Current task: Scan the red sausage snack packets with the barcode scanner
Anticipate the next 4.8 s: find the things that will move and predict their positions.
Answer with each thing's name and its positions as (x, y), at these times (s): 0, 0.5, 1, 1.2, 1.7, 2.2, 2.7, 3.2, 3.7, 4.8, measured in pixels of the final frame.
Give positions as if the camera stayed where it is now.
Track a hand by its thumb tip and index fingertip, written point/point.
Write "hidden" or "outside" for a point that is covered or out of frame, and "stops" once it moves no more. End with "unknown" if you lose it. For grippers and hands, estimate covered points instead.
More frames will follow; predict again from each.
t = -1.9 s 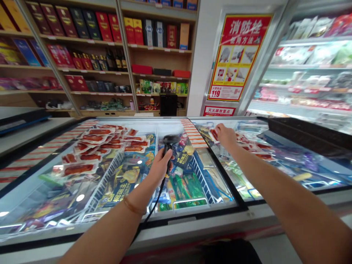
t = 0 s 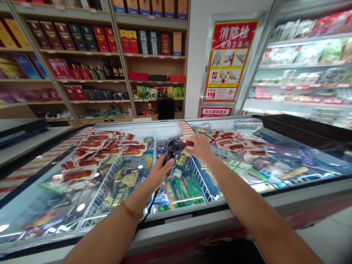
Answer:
black barcode scanner: (174, 148) (177, 149) (180, 149) (182, 150) (163, 144) (76, 148) (132, 140) (167, 145) (166, 146) (171, 147)
red sausage snack packet: (189, 143) (191, 141) (190, 140) (191, 140) (188, 145) (132, 147) (126, 150) stops
red sausage snack packet: hidden hidden hidden hidden hidden hidden hidden (224, 143) hidden (187, 140)
left hand: (176, 159)/(173, 161) (178, 160)/(175, 162) (179, 162)/(177, 163) (181, 163)/(179, 163) (169, 152)/(167, 157) (83, 153)/(87, 158) (135, 144)/(137, 152) (170, 152)/(169, 157) (169, 154)/(167, 157) (172, 158)/(171, 158)
right hand: (185, 147)/(192, 141) (188, 146)/(193, 138) (188, 143)/(194, 138) (189, 141)/(195, 137) (187, 147)/(189, 143) (133, 151)/(132, 141) (169, 142)/(170, 134) (226, 144)/(225, 143) unknown

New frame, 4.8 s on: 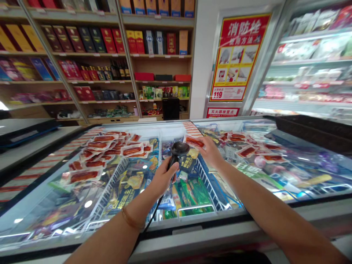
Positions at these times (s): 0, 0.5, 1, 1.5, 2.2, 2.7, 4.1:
black barcode scanner: (179, 150) (137, 136) (81, 147) (177, 140) (182, 146) (174, 146) (180, 146)
red sausage snack packet: (194, 142) (164, 138) (133, 144) hidden hidden hidden hidden
red sausage snack packet: hidden hidden hidden hidden (197, 144) (195, 154) (197, 135)
left hand: (180, 161)/(178, 161) (142, 146)/(143, 151) (86, 154)/(92, 160) (180, 147)/(178, 154) (185, 157)/(183, 158) (178, 154)/(176, 157) (183, 159)/(180, 158)
right hand: (198, 146)/(195, 140) (168, 141)/(167, 137) (143, 140)/(139, 138) (206, 141)/(203, 141) (200, 142)/(198, 145) (194, 153)/(200, 153) (202, 139)/(201, 135)

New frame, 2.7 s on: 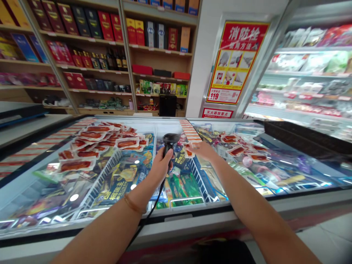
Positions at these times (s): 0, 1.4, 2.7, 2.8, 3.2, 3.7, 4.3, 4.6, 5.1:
black barcode scanner: (170, 141) (176, 141) (144, 135) (160, 135) (171, 139) (170, 140) (170, 141) (173, 142) (178, 143)
red sausage snack packet: (189, 151) (192, 132) hidden hidden hidden hidden hidden hidden hidden
red sausage snack packet: hidden hidden hidden hidden (224, 138) (185, 143) (185, 147) (193, 139) (195, 133)
left hand: (174, 148)/(171, 151) (179, 153)/(175, 152) (149, 139)/(147, 146) (164, 139)/(161, 146) (174, 148)/(171, 151) (174, 149)/(170, 152) (174, 150)/(170, 152) (176, 152)/(172, 154) (178, 155)/(176, 157)
right hand: (188, 150)/(194, 150) (197, 137)/(196, 133) (190, 140)/(191, 135) (205, 140)/(205, 136) (225, 135)/(224, 138) (183, 143)/(184, 144) (188, 150)/(189, 147) (194, 141)/(196, 137) (197, 136)/(200, 132)

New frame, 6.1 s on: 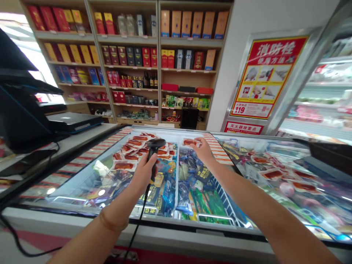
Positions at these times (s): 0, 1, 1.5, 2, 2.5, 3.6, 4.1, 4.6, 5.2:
black barcode scanner: (155, 146) (197, 149) (202, 155) (201, 155) (200, 155) (209, 158) (169, 144) (131, 149) (210, 153)
red sausage snack packet: (260, 159) (260, 159) (257, 157) (213, 155) (217, 161) (224, 152) (194, 145) (155, 152) (159, 161)
left hand: (159, 153)/(157, 158) (201, 154)/(197, 160) (204, 161)/(200, 166) (205, 162)/(199, 166) (205, 162)/(199, 165) (211, 171)/(206, 167) (174, 152)/(171, 156) (136, 151)/(135, 158) (213, 159)/(208, 164)
right hand: (191, 144)/(194, 141) (229, 156)/(228, 157) (255, 158)/(257, 162) (211, 158)/(211, 159) (215, 164)/(216, 162) (223, 156)/(223, 151) (195, 149)/(194, 144) (161, 149)/(160, 145) (260, 166)/(253, 159)

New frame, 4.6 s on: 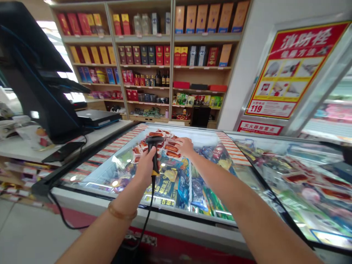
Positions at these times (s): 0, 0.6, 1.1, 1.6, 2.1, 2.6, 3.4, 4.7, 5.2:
black barcode scanner: (153, 143) (229, 151) (225, 154) (221, 154) (228, 157) (233, 160) (213, 150) (221, 150) (222, 154)
red sausage snack packet: (172, 148) (172, 156) stops
red sausage snack packet: (296, 177) (296, 177) (296, 177) (277, 156) (244, 153) (243, 153) (235, 152) hidden hidden
left hand: (158, 146)/(156, 152) (233, 157)/(226, 162) (230, 162)/(223, 166) (227, 161)/(220, 165) (232, 166)/(225, 168) (235, 171)/(228, 171) (219, 154)/(214, 159) (225, 155)/(219, 160) (228, 163)/(219, 166)
right hand: (177, 145)/(175, 141) (282, 168)/(273, 160) (299, 179)/(292, 172) (273, 158)/(272, 153) (242, 159)/(242, 153) (241, 159)/(243, 153) (233, 156)/(234, 150) (269, 157)/(271, 150) (298, 174)/(293, 165)

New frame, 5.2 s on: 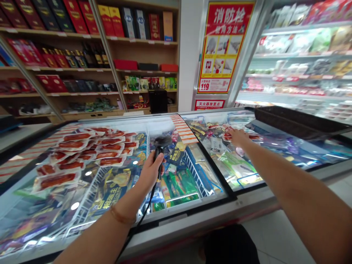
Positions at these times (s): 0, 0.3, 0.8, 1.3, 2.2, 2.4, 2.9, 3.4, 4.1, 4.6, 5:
black barcode scanner: (161, 144) (160, 145) (156, 145) (157, 143) (167, 144) (168, 145) (117, 140) (39, 161) (169, 138) (170, 145) (167, 145)
red sausage snack packet: (228, 135) (228, 135) (200, 129) (185, 137) (185, 136) (184, 136) (156, 139) (117, 137) hidden hidden hidden
left hand: (166, 153)/(163, 157) (165, 155)/(163, 157) (162, 153)/(160, 156) (161, 153)/(159, 157) (165, 159)/(166, 156) (167, 160)/(167, 157) (120, 151)/(124, 156) (44, 170)/(59, 172) (172, 148)/(170, 151) (173, 156)/(170, 158) (169, 155)/(168, 156)
right hand: (231, 140)/(228, 133) (232, 139)/(228, 133) (199, 129)/(198, 128) (185, 142)/(185, 136) (185, 140)/(183, 133) (185, 140)/(183, 134) (159, 144)/(157, 138) (119, 140)/(119, 134) (218, 136)/(216, 131) unknown

